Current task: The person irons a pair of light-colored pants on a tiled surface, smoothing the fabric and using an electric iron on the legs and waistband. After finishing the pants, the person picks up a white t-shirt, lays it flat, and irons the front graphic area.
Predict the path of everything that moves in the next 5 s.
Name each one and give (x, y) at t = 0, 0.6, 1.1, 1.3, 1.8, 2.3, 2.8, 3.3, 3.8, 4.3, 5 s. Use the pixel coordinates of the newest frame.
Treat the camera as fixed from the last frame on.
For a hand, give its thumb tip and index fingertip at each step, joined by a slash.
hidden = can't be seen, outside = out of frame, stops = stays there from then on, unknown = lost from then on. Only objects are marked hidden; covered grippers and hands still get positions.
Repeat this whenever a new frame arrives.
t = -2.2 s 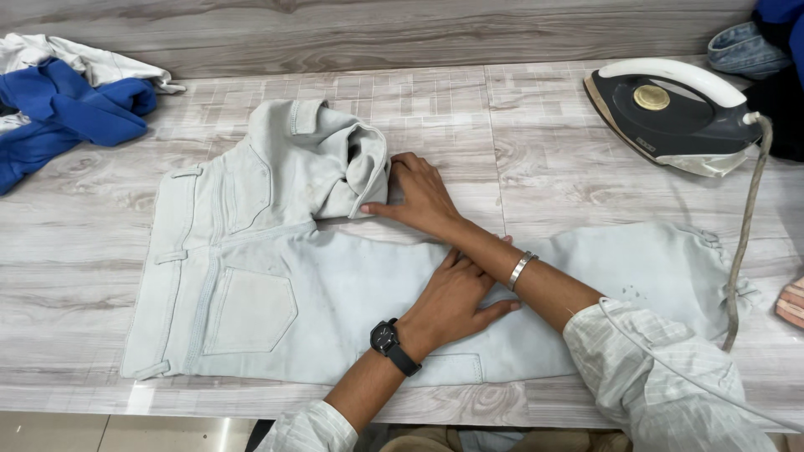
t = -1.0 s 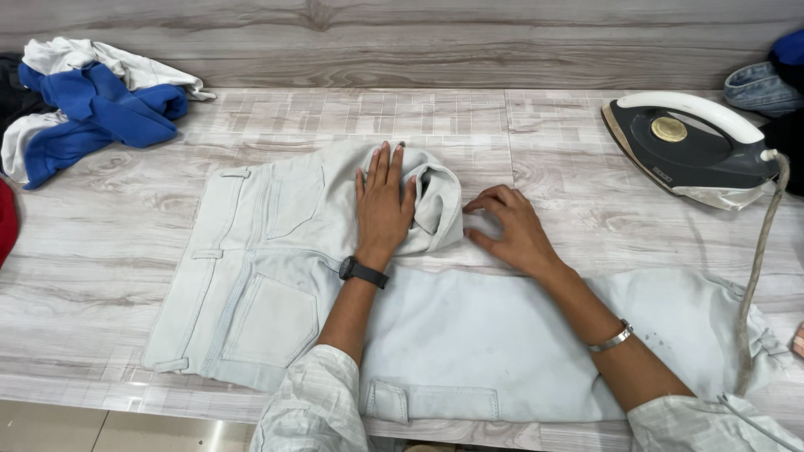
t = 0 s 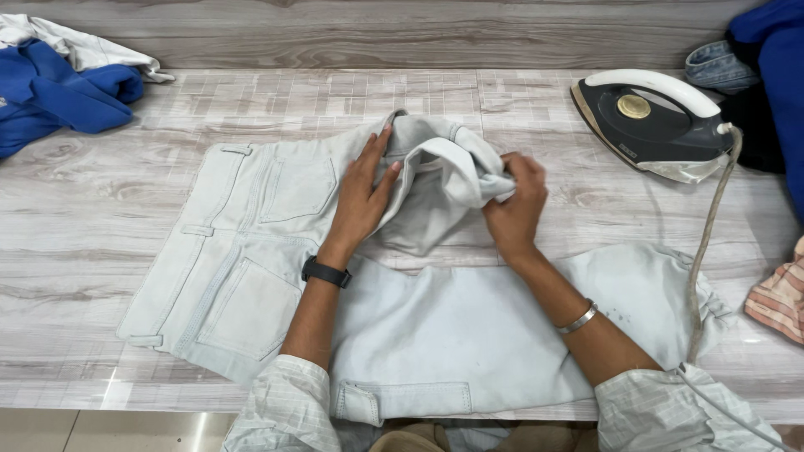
light blue cargo pants: (383, 289) (375, 278) (368, 274) (368, 273) (378, 270) (383, 274) (378, 274) (369, 277) stops
black electric iron with white handle: (651, 124) (651, 124) (651, 124) (651, 124) (651, 124) (651, 124) (651, 124) (651, 124) (637, 112) (489, 104) (393, 160)
left hand: (399, 165)/(389, 129) (388, 194)/(367, 154) (366, 189)/(343, 153) (363, 188)/(341, 153) (404, 197)/(403, 160) (400, 217)/(397, 180) (391, 232)/(385, 191) (401, 222)/(387, 186) (407, 222)/(396, 190) (381, 194)/(371, 162) (339, 189)/(327, 163)
right hand: (473, 179)/(489, 168) (598, 161)/(579, 153) (608, 148)/(611, 142) (583, 158)/(611, 138) (587, 155)/(621, 145) (630, 160)/(647, 141) (556, 155)/(585, 135) (588, 138)/(617, 110) (653, 96)/(675, 71) (541, 85)/(553, 48) (387, 156)/(411, 121)

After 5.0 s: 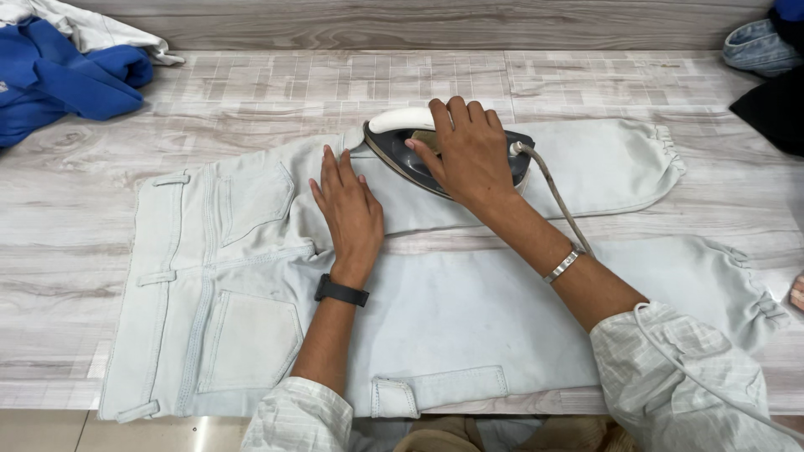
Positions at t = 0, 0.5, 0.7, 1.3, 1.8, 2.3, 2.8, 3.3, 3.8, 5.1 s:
black electric iron with white handle: (440, 157) (457, 180) (457, 181) (561, 158) (505, 173) (424, 186) (418, 183) (442, 181) (524, 148) (532, 144)
left hand: (359, 180)/(345, 153) (353, 167)/(345, 157) (362, 164)/(354, 151) (381, 175)/(365, 156) (382, 176)/(368, 156) (315, 163)/(319, 151) (310, 163)/(317, 148) (334, 162)/(332, 147) (381, 187)/(353, 156) (362, 190)/(350, 160)
right hand: (411, 145)/(436, 107) (425, 143)/(445, 146) (429, 141)/(445, 148) (563, 105)/(563, 116) (505, 118)/(508, 130) (390, 172)/(420, 153) (380, 168)/(414, 146) (411, 185)/(433, 147) (494, 127)/(537, 110) (499, 124)/(541, 107)

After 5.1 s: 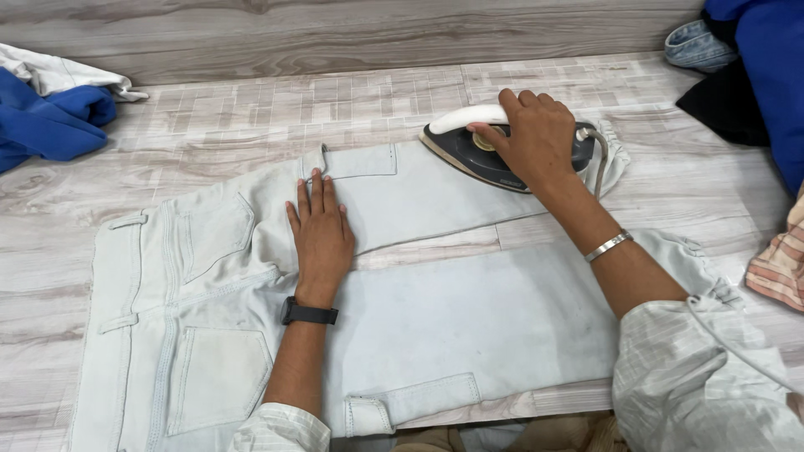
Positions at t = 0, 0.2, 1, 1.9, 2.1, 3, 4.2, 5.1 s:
black electric iron with white handle: (500, 151) (504, 155) (580, 156) (606, 152) (600, 144) (589, 153) (506, 166) (512, 161)
left hand: (338, 208)/(324, 178) (350, 206)/(333, 177) (474, 181)/(457, 149) (474, 180)/(459, 148) (473, 180)/(458, 147) (457, 175)/(445, 144) (392, 164)/(378, 136) (374, 175)/(365, 145)
right hand: (467, 133)/(506, 115) (470, 132)/(510, 122) (572, 124)/(610, 124) (593, 118)/(631, 117) (584, 112)/(619, 111) (571, 133)/(600, 127) (495, 171)/(503, 143) (481, 165)/(516, 136)

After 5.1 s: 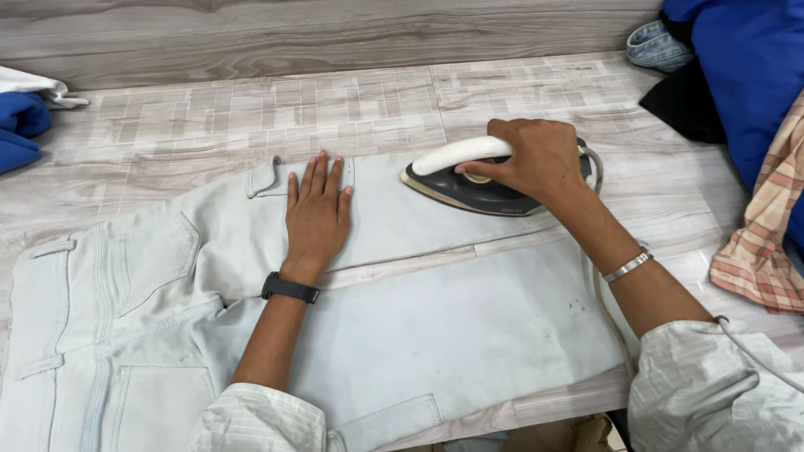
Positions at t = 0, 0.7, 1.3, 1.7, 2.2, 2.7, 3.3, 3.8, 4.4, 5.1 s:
black electric iron with white handle: (490, 176) (442, 179) (452, 178) (438, 180) (482, 177) (433, 189) (468, 182) (466, 191) (439, 180) (460, 172)
left hand: (349, 190)/(338, 158) (340, 185)/(331, 154) (336, 183)/(330, 150) (335, 182)/(327, 150) (331, 183)/(326, 152) (331, 183)/(325, 154) (330, 184)/(324, 153) (329, 183)/(323, 154) stops
right hand: (459, 181)/(493, 151) (414, 186)/(445, 157) (439, 190)/(459, 158) (418, 193)/(439, 161) (471, 182)/(492, 168) (424, 193)/(407, 168) (464, 177)/(449, 152) (460, 186)/(445, 160) (419, 175)/(418, 145) (434, 159)/(439, 135)

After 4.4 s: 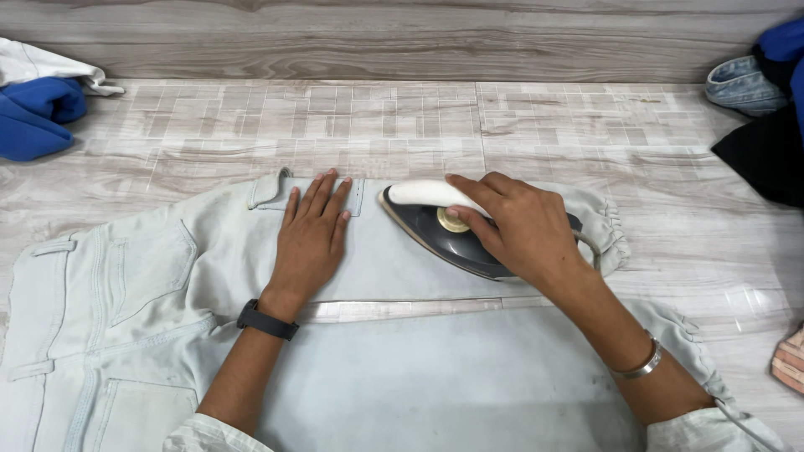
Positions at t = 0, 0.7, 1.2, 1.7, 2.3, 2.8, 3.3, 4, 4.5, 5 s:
light blue cargo pants: (329, 339) (329, 339) (332, 336) (420, 335) (469, 261) (424, 326) stops
black electric iron with white handle: (470, 229) (495, 221) (522, 247) (682, 200) (621, 233) (540, 241) (442, 260) (351, 221) (355, 235) (338, 222)
left hand: (346, 215)/(347, 180) (342, 214)/(346, 182) (384, 241)/(385, 195) (492, 240)/(484, 193) (623, 279)/(619, 264) (311, 219)/(279, 187) (300, 211)/(273, 182) (264, 206)/(250, 177) (249, 203)/(235, 178) (233, 208)/(211, 183)
right hand: (448, 220)/(450, 185) (467, 204)/(475, 176) (505, 252)/(495, 215) (668, 163)/(684, 110) (604, 195)/(618, 137) (510, 220)/(530, 164) (426, 226)/(428, 198) (314, 188)/(333, 183) (316, 207)/(338, 197) (297, 218)/(324, 192)

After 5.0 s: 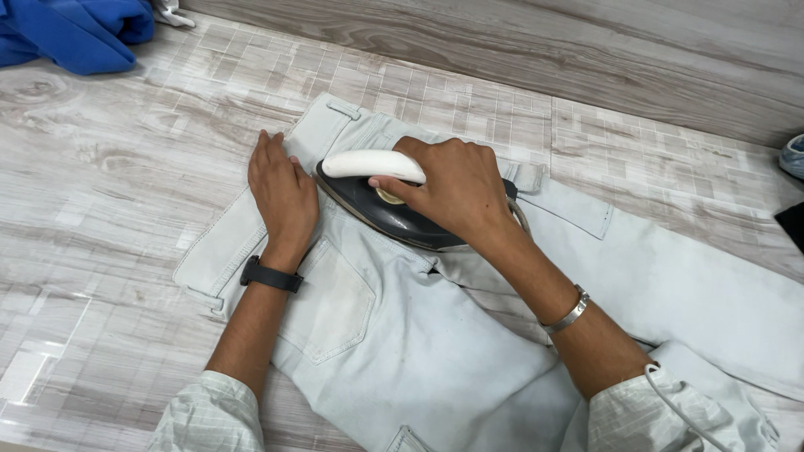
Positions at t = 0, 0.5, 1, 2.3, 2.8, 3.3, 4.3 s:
black electric iron with white handle: (407, 198) (369, 151) (373, 185) (464, 192) (460, 190) (489, 224) (489, 231)
left hand: (294, 162)/(278, 132) (291, 165)/(276, 134) (269, 150)/(260, 129) (346, 166)/(315, 131) (365, 185)/(364, 147) (364, 185)/(365, 149) (344, 163)/(345, 138)
right hand: (371, 184)/(398, 165) (326, 118)/(365, 103) (337, 175)/(354, 145) (437, 159)/(474, 152) (430, 165)/(458, 149) (461, 196)/(500, 189) (466, 198)/(477, 195)

